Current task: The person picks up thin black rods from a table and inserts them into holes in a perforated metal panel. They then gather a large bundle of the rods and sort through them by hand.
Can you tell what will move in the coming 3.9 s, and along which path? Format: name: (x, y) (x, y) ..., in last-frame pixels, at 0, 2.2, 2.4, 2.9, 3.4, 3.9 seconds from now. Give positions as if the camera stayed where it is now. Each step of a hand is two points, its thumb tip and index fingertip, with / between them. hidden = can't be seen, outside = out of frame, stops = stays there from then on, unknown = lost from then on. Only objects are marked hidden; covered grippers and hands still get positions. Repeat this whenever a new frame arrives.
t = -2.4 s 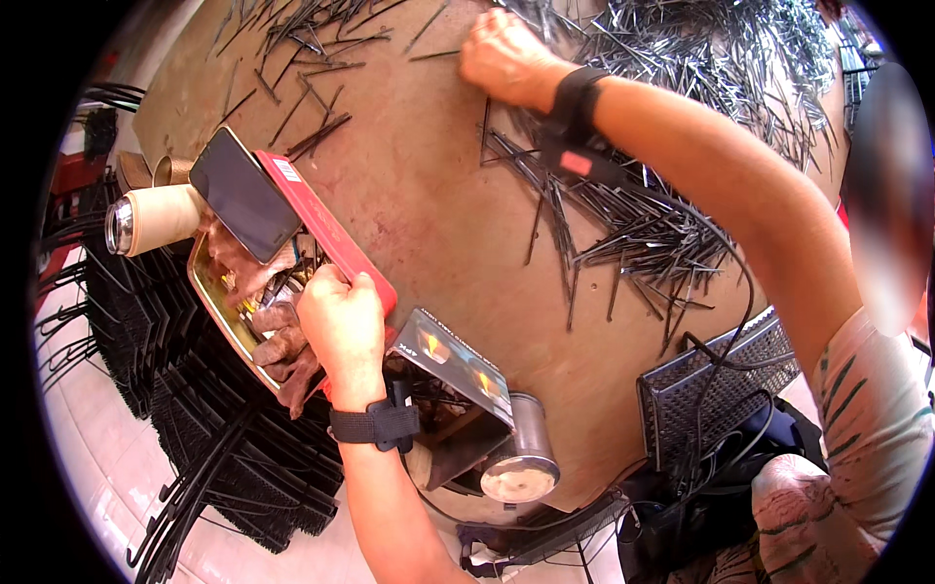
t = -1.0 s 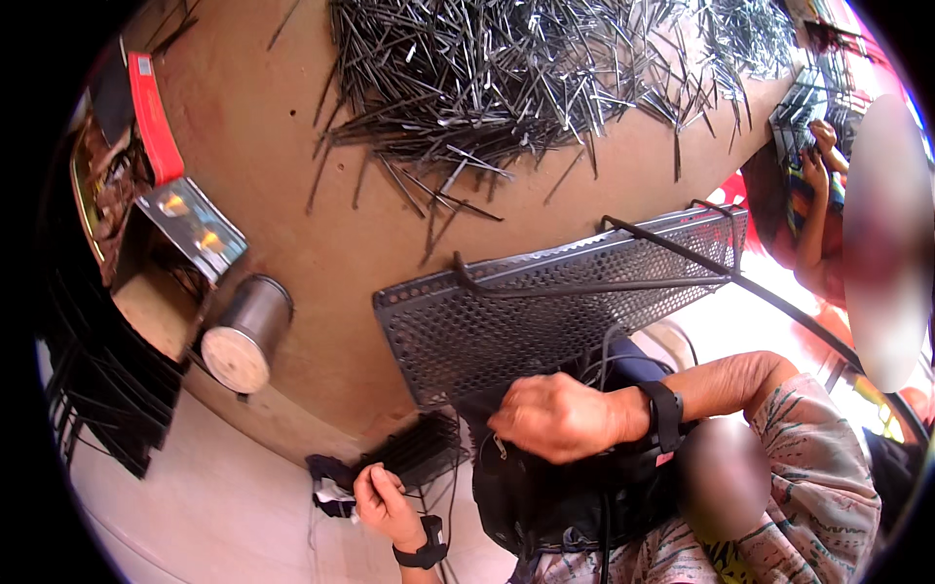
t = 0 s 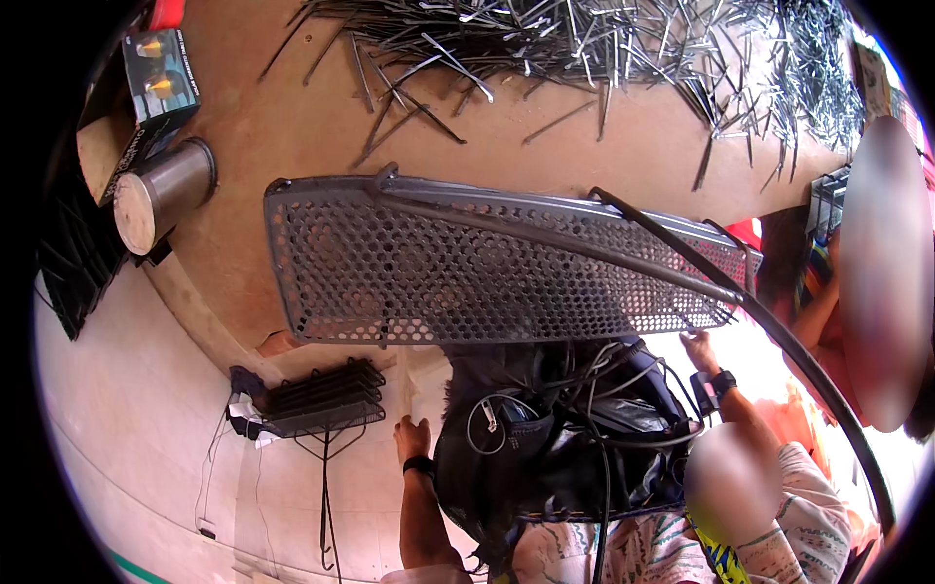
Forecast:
left hand: (425, 423)/(409, 418) (512, 535)/(523, 534) outside outside outside outside
right hand: (676, 334)/(680, 337) (679, 337)/(682, 332) (675, 353)/(687, 339) (679, 366)/(686, 358) (676, 361)/(689, 351) (680, 369)/(683, 363)

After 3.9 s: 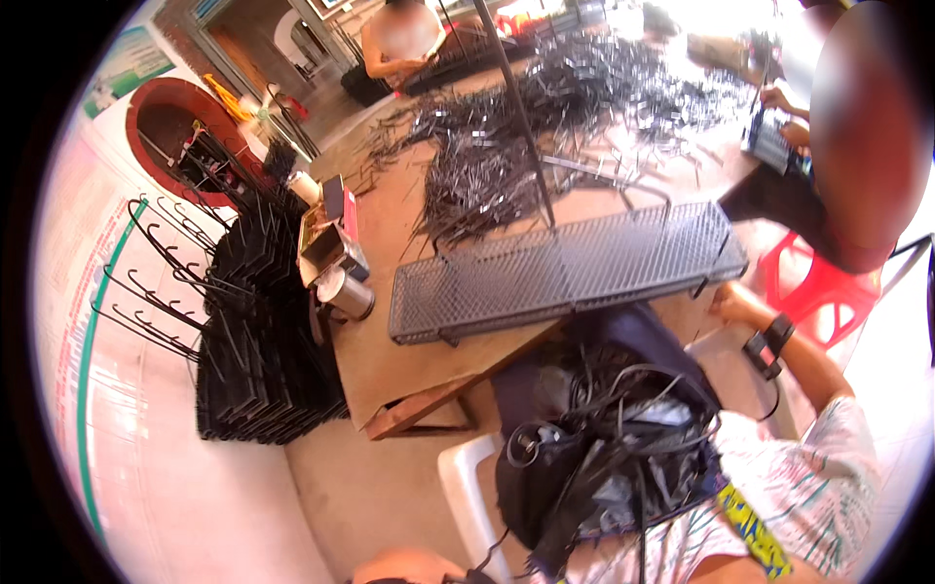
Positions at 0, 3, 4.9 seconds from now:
left hand: (351, 530)/(367, 466) (278, 322)/(296, 290) unknown
right hand: (708, 310)/(719, 313) (558, 248)/(542, 237) (497, 450)/(479, 437)

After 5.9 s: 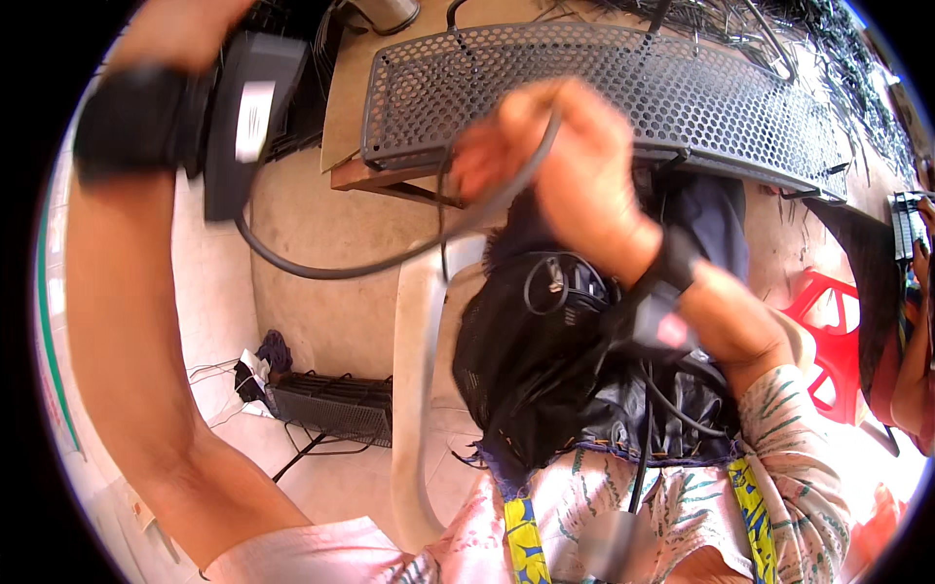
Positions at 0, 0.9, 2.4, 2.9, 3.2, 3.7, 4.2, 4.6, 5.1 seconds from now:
gray perforated flexible sheet: hidden hidden hidden (306, 40) (297, 62) (283, 139) (347, 172) (372, 185) (479, 79)
left hand: outside (295, 71)/(292, 72) (305, 32)/(303, 35) (293, 41)/(287, 39) (283, 71)/(280, 71) (271, 183)/(269, 192) (360, 228)/(357, 227) (359, 227)/(369, 222) (330, 233)/(330, 221)
right hand: (508, 134)/(500, 134) (511, 172)/(521, 159) (465, 140)/(479, 134) (460, 146)/(475, 140) (465, 166)/(473, 157) (407, 181)/(423, 166) (342, 216)/(358, 208) (362, 168)/(370, 161) outside

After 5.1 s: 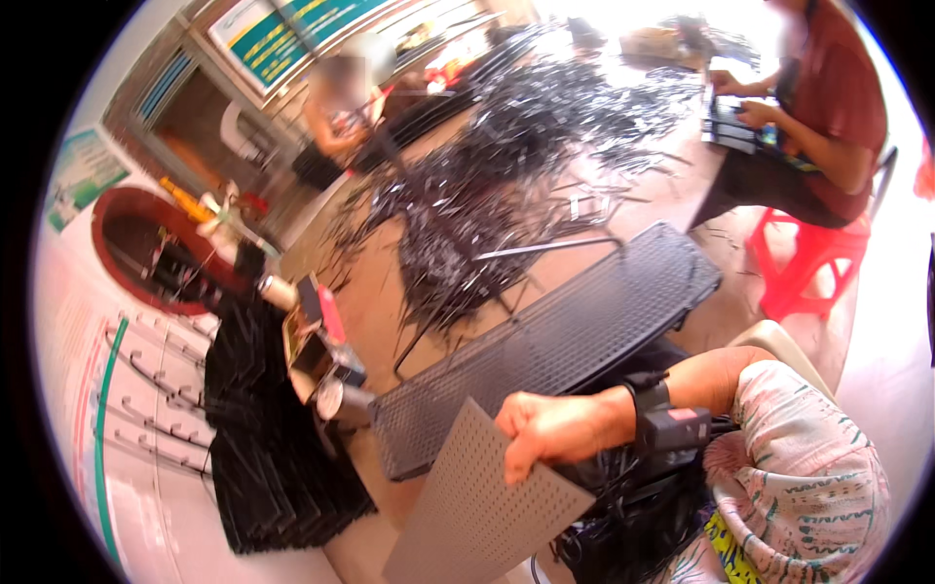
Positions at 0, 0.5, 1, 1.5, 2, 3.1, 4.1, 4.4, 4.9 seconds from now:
black perforated metal rack with hook: (544, 347) (544, 347) (544, 347) (544, 347) (514, 364) (428, 494) (438, 491) (441, 487) (445, 496)
gray perforated flexible sheet: (475, 511) (649, 310) (646, 339) (633, 338) (655, 301) (644, 380) (663, 379) (657, 356) (624, 362)
left hand: outside (531, 543)/(514, 528) (604, 451)/(580, 426) (388, 338)/(379, 324) (500, 221)/(501, 251) (310, 459)/(321, 472) (296, 467)/(305, 479) stops
right hand: (513, 482)/(502, 480) (754, 361)/(707, 320) (695, 327)/(665, 323) (691, 316)/(661, 310) (692, 310)/(669, 310) (689, 324)/(675, 320) (709, 307)/(703, 304) (705, 307)/(699, 304) (678, 319)/(671, 311)

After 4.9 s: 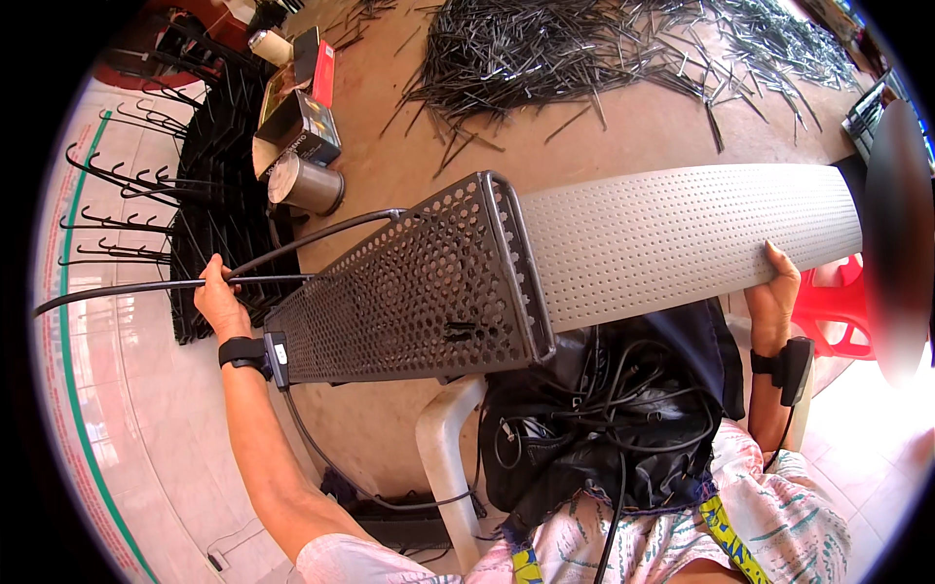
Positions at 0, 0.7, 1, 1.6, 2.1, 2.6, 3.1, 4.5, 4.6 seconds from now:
black perforated metal rack with hook: (397, 296) (398, 301) (399, 302) (404, 319) (414, 298) (425, 297) (506, 285) (626, 241) (628, 238)
gray perforated flexible sheet: (679, 241) (660, 251) (655, 248) (647, 253) (618, 252) (629, 240) (718, 218) (776, 207) (776, 207)
right hand: (768, 244)/(763, 227) (754, 240)/(748, 223) (758, 244)/(756, 231) (754, 245)/(752, 233) (685, 264)/(671, 243) (629, 283)/(608, 268) (691, 274)/(674, 270) (745, 250)/(737, 228) (744, 248)/(739, 227)

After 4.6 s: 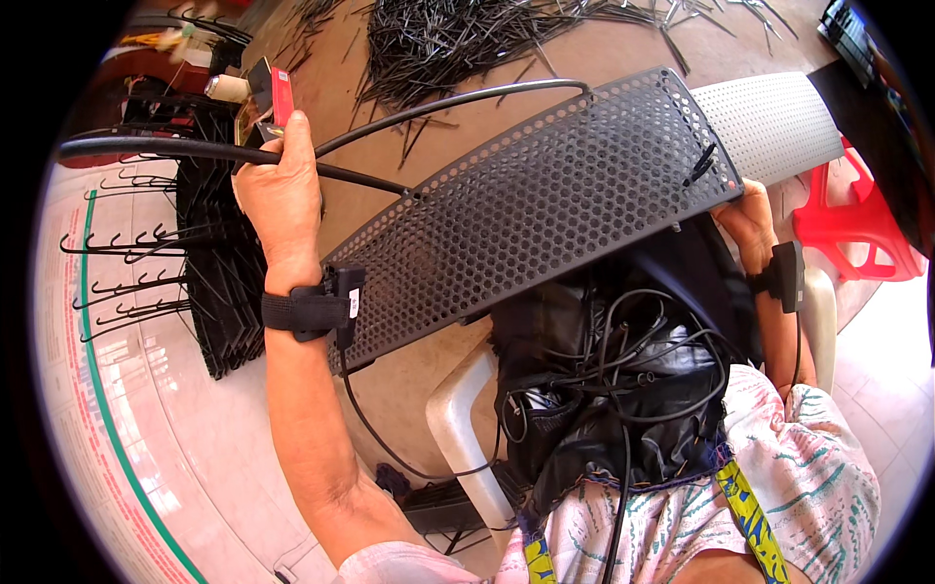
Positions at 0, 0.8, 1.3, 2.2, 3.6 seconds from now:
black perforated metal rack with hook: (523, 219) (531, 214) (528, 212) (535, 205) (538, 204)
left hand: (304, 118)/(302, 167) (305, 104)/(314, 146) (304, 104)/(314, 149) (306, 99)/(320, 144) (306, 96)/(326, 130)
right hand: (723, 183)/(713, 161) (713, 200)/(710, 175) (731, 181)/(717, 165) (728, 173)/(717, 168) (731, 183)/(719, 172)

